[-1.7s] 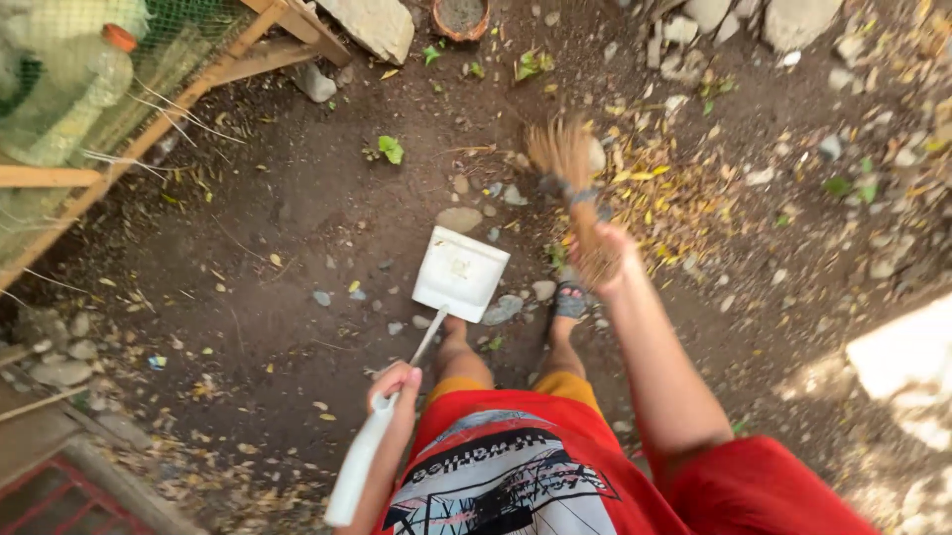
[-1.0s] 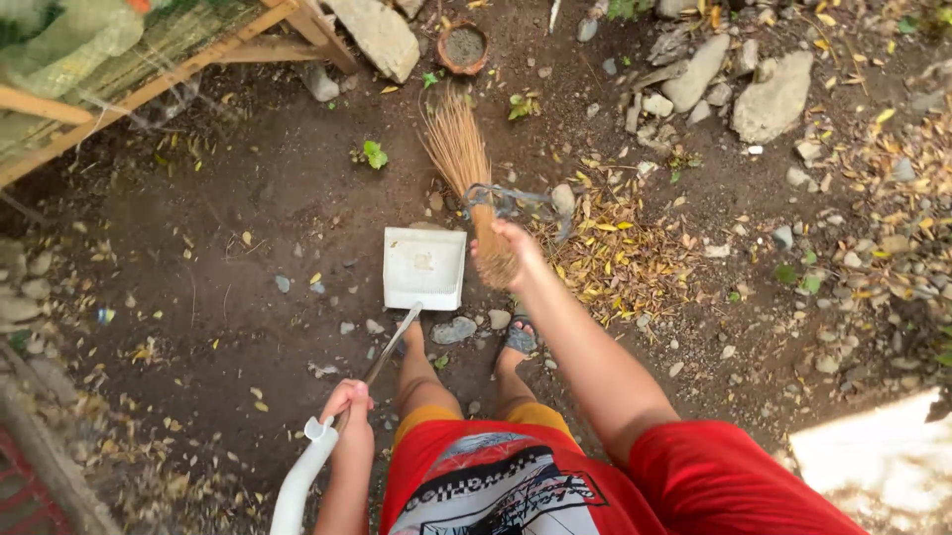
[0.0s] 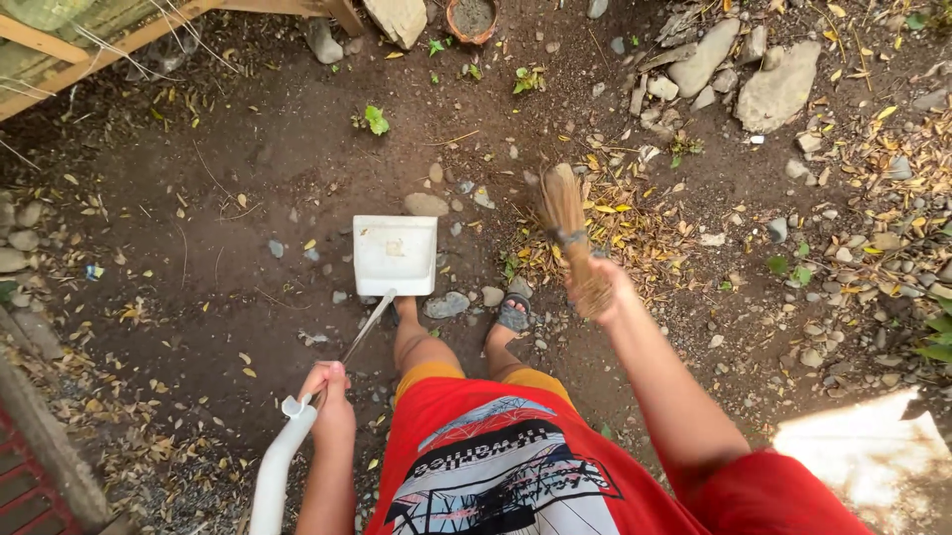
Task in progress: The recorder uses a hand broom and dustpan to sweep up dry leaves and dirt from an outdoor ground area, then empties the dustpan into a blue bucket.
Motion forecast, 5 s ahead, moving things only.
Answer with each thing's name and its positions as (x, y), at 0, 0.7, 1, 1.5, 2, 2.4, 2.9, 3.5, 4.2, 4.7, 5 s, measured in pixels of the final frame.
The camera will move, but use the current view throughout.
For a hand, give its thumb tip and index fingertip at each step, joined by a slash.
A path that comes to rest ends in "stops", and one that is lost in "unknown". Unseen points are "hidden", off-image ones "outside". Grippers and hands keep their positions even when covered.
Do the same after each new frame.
brown stick hand broom: (573, 238) (449, 222) (555, 266) (603, 318) (725, 279) (733, 295) (775, 173) (790, 138) (705, 112) (701, 193) (687, 248)
white long-handled dustpan: (394, 262) (423, 303) (424, 310) (476, 331) (564, 343) (620, 333) (651, 293) (716, 258) (711, 325) (684, 358) (665, 370)
left hand: (339, 365)/(342, 383) (358, 395)/(362, 411) (366, 396)/(363, 412) (450, 396)/(429, 406) (535, 392)/(521, 404) (597, 416)/(587, 433) (641, 379)/(629, 398) (743, 370)/(751, 387) (760, 397)/(762, 420) (721, 385)/(723, 393) (702, 400)/(704, 396)
right hand: (593, 259)/(579, 259) (471, 254)/(462, 252) (574, 299)/(562, 297) (614, 349)/(598, 348) (710, 345)/(696, 338) (749, 360)/(763, 323) (765, 237)/(789, 208) (844, 202)/(828, 156) (772, 164)/(744, 128) (761, 236)/(737, 196) (745, 290)/(722, 254)

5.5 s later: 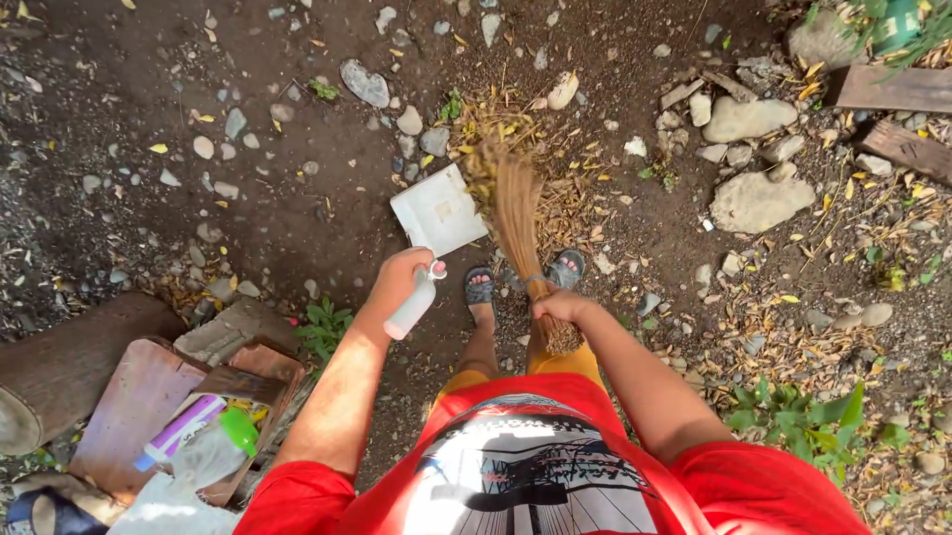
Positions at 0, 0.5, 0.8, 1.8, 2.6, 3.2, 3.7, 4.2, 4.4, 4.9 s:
brown stick hand broom: (522, 245) (585, 266) (582, 283) (602, 252) (469, 260) (523, 242) (463, 146) (533, 198) (538, 156) (481, 233)
white long-handled dustpan: (437, 215) (418, 228) (412, 227) (411, 240) (393, 246) (395, 255) stops
pile of dry leaves: (513, 171) (487, 180) (476, 181) (476, 181) (419, 188) (412, 196) (414, 204) (413, 212) (421, 205) (402, 223)
left hand: (432, 271)/(422, 275) (420, 274)/(414, 276) (402, 287)/(402, 273) (403, 296)/(408, 301) (402, 291)/(407, 293) (394, 280)/(397, 280) (402, 283)/(407, 288) (411, 287)/(406, 287) (411, 288)/(402, 282) (410, 298)/(404, 290)
right hand: (533, 313)/(540, 284) (596, 348)/(612, 303) (567, 305)/(561, 314) (580, 299)/(589, 283) (484, 308)/(481, 300) (554, 305)/(557, 255) (510, 201)/(503, 165) (590, 258)/(580, 208) (577, 224)/(572, 168) (520, 273)/(525, 261)

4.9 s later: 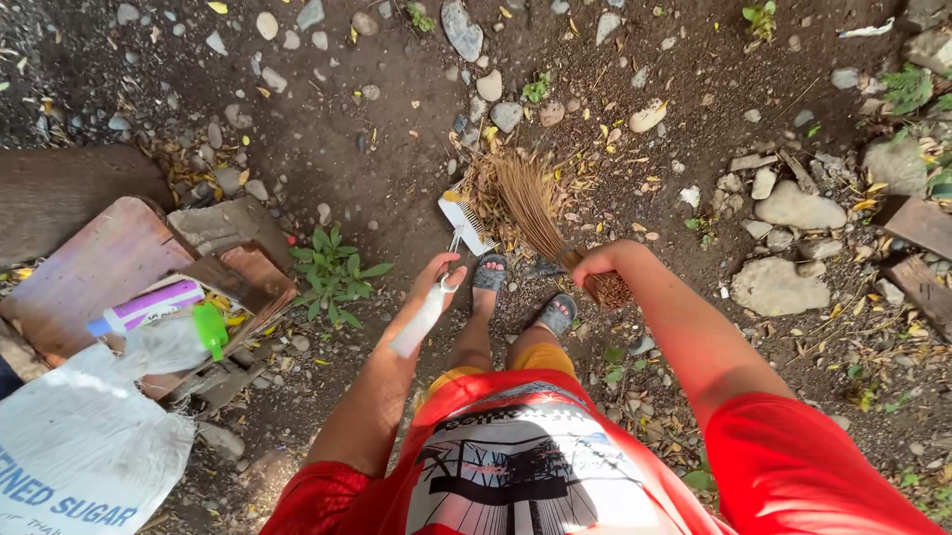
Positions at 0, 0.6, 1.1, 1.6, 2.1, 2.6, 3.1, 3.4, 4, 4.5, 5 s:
brown stick hand broom: (550, 233) (531, 266) (544, 276) (543, 346) (501, 275) (375, 265) (275, 280) (236, 302) (114, 382) outside (97, 496)
white long-handled dustpan: (467, 223) (447, 235) (448, 258) (436, 413) (410, 315) (313, 334) (241, 373) (206, 394) (88, 481) outside outside
pile of dry leaves: (501, 196) (463, 214) (462, 234) (426, 399) (402, 293) (288, 321) (209, 375) (177, 401) (64, 497) outside outside
left hand: (463, 270)/(456, 260) (465, 283)/(459, 278) (443, 309)/(443, 317) (445, 431)/(454, 423) (408, 342)/(417, 339) (316, 365)/(332, 354) (257, 399)/(275, 389) (220, 425)/(238, 414) (129, 496)/(141, 486) outside (170, 534)/(174, 524)
right hand: (579, 285)/(579, 275) (561, 313)/(564, 318) (591, 329)/(577, 306) (620, 384)/(593, 347) (560, 305)/(541, 288) (430, 261)/(416, 254) (308, 248)/(296, 249) (267, 267)/(257, 271) (133, 336)/(119, 341) (42, 452)/(17, 483) (91, 439)/(85, 465)

